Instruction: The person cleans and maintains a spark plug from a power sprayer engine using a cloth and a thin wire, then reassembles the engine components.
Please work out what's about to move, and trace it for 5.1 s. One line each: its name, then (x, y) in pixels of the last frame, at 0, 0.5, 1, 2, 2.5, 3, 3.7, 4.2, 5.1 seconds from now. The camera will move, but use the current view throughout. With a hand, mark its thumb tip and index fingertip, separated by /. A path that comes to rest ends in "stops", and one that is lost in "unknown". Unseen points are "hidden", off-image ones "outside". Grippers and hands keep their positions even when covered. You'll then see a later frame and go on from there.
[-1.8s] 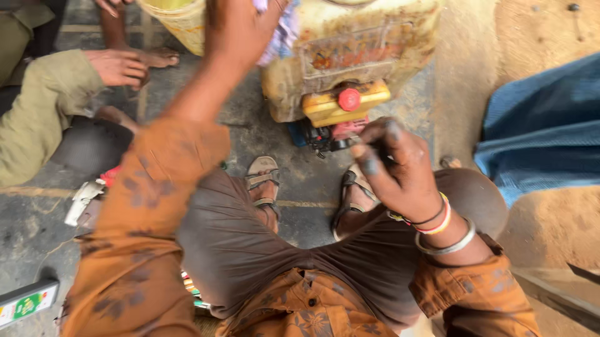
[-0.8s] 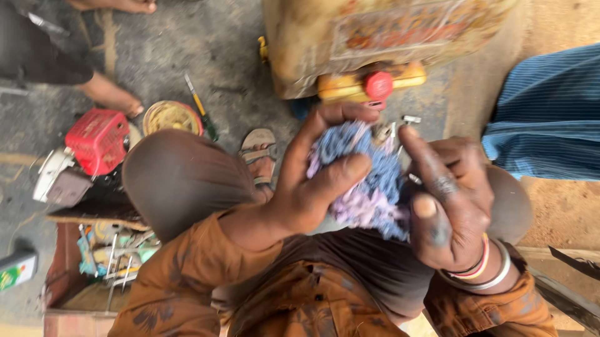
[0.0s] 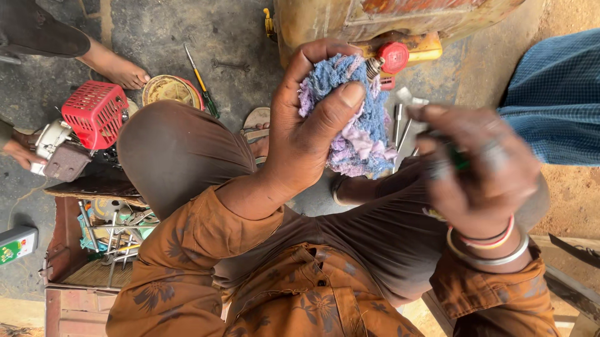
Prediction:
blue and purple cloth rag: (354, 120) (365, 144) (399, 186) (395, 195) (393, 194) (392, 196) (394, 199) (395, 194) (388, 187)
spark plug: (373, 66) (389, 94) (436, 162) (425, 170) (422, 171) (418, 175) (416, 177) (417, 169) (410, 164)
small dark green-handled screwdriver: (452, 152) (430, 116) (480, 161) (447, 176) (443, 177) (443, 179) (438, 184) (439, 182) (436, 172)
left hand: (352, 95)/(352, 67) (356, 110)/(373, 84) (420, 152)/(428, 147) (418, 156)/(427, 164) (414, 158)/(426, 164) (409, 160)/(420, 166) (409, 163)/(417, 168) (410, 153)/(419, 161) (403, 148)/(413, 157)
right hand: (420, 136)/(427, 121) (423, 116)/(427, 92) (477, 166)/(482, 155) (445, 183)/(455, 172) (438, 181)/(450, 175) (436, 182)/(449, 177) (433, 182)/(448, 183) (431, 184)/(445, 182) (432, 175)/(445, 171)

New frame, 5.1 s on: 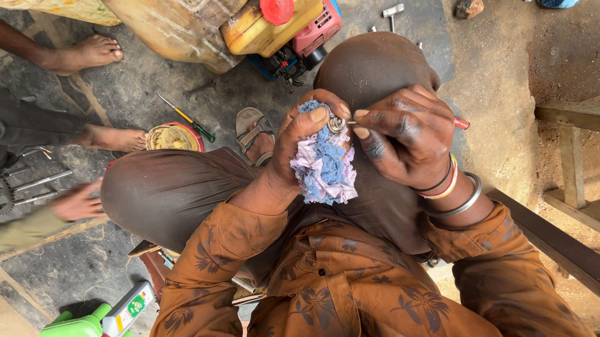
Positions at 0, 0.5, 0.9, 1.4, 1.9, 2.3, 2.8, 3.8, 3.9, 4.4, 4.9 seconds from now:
blue and purple cloth rag: (323, 159) (320, 156) (321, 156) (290, 283) (248, 60) outside (120, 9) (282, 266) (282, 261) (207, 172) (234, 165)
spark plug: (337, 124) (329, 120) (332, 118) hidden hidden hidden hidden hidden hidden (232, 130) (240, 112)
small dark green-handled screwdriver: (356, 123) (347, 118) (347, 116) hidden hidden hidden hidden hidden hidden (294, 118) (294, 104)
left hand: (315, 113)/(338, 113) (309, 111)/(329, 108) (310, 114)/(330, 108) (283, 254)/(307, 216) (251, 60)/(219, 22) outside outside outside (282, 324)/(300, 312) (199, 161)/(184, 100) (200, 138)/(206, 117)
right hand: (357, 126)/(362, 117) (351, 125)/(354, 116) (353, 123)/(356, 114) (395, 104)/(400, 98) (449, 87)/(453, 79) (352, 123)/(357, 113) (290, 137)/(286, 115) outside outside (257, 150)/(235, 111) (259, 136)/(232, 93)

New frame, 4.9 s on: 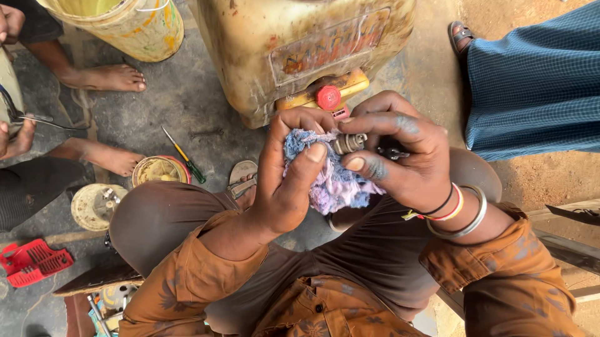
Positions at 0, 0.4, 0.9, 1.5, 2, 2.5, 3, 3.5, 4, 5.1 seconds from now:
blue and purple cloth rag: (330, 178) (325, 192) (367, 268) (308, 184) (321, 180) (330, 180) (327, 179) (328, 181) (321, 222) (197, 149)
spark plug: (349, 143) (351, 163) (332, 148) (309, 130) (326, 136) (331, 139) (331, 139) (342, 150) hidden hidden
small dark green-handled screwdriver: (390, 150) (395, 163) (390, 161) (383, 159) (384, 149) (379, 145) (385, 148) (392, 156) (433, 136) (394, 244)
left hand: (318, 150)/(318, 138) (344, 188)/(325, 157) (351, 335)/(365, 323) (287, 136)/(319, 119) (309, 147)/(324, 122) (322, 153)/(328, 131) (325, 156)/(332, 134) (342, 170)/(340, 145) (316, 237)/(335, 204) (181, 119)/(206, 123)
right hand: (349, 164)/(346, 130) (363, 182)/(352, 145) (410, 231)/(401, 199) (356, 150)/(350, 133) (354, 144)/(350, 129) (352, 145)/(351, 136) (357, 144)/(358, 132) (360, 155)/(366, 147) (432, 148)/(437, 128) (383, 212)/(389, 211)

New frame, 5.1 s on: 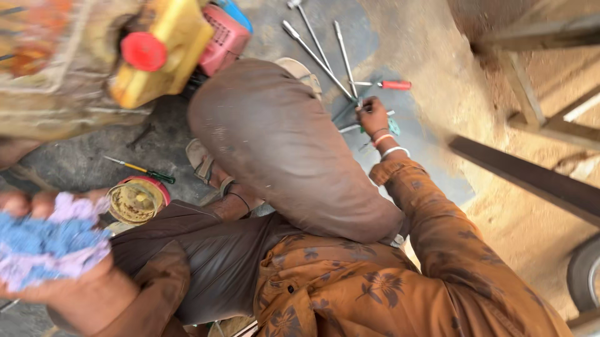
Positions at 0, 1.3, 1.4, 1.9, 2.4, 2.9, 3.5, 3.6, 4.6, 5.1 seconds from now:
blue and purple cloth rag: (52, 243) (14, 228) outside outside outside outside outside outside outside outside
T-handle socket wrench: (312, 36) outside outside outside outside outside outside outside outside outside
left hand: outside/(35, 216) outside outside outside outside outside outside outside outside outside
right hand: (355, 106)/(361, 101) outside outside outside outside outside outside outside outside outside

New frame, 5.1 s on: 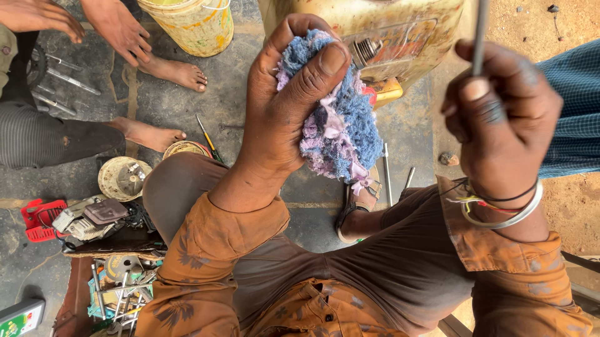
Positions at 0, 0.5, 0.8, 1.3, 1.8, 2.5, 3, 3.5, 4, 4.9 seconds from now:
blue and purple cloth rag: (337, 114) (341, 319) (324, 253) (251, 156) (255, 198) (265, 171) (266, 154) (269, 163) (277, 180) (311, 221)
spark plug: (366, 51) (305, 83) (280, 97) (248, 115) (252, 151) (267, 132) (268, 111) (276, 128) (295, 148) (321, 140)
T-handle socket wrench: (480, 37) (464, 44) (317, 139) (305, 199) (305, 199) (305, 199) (305, 199) (305, 199) (305, 199) hidden
black starter pull cord with handle: hidden hidden hidden (332, 153) (329, 150) (521, 272) (367, 176) (332, 152) (483, 261) hidden
left hand: (336, 65)/(328, 54) (379, 288)/(385, 256) (325, 231)/(325, 197) (245, 134)/(238, 114) (245, 167)/(240, 143) (259, 146)/(256, 132) (256, 132)/(251, 127) (265, 142)/(258, 132) (284, 166)/(275, 152) (337, 175)/(334, 167)
right hand: (458, 88)/(451, 63) (467, 96)/(456, 78) (341, 165)/(332, 148) (324, 165)/(332, 153) (323, 174)/(320, 164) (388, 248)/(382, 225) (343, 206)/(341, 187) (321, 173)/(322, 156) (372, 237)/(361, 207) (359, 175)/(361, 163)

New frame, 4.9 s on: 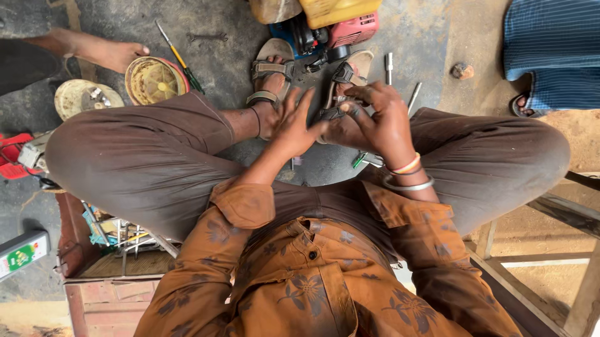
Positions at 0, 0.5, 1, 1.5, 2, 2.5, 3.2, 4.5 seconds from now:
spark plug: (301, 62) (312, 56) hidden hidden hidden hidden hidden hidden
left hand: (322, 106)/(318, 95) (313, 57)/(313, 49) (321, 32)/(321, 33) (321, 31)/(317, 35) (322, 31)/(318, 30) (321, 28)/(316, 27) (320, 36)/(301, 29) (326, 29)/(312, 16)
right hand: (345, 109)/(348, 92) (334, 112)/(338, 80) (327, 127)/(326, 99) (328, 128)/(327, 100) (329, 128)/(327, 103) (332, 131)/(327, 104) (332, 134)/(329, 104) (330, 138)/(334, 108)

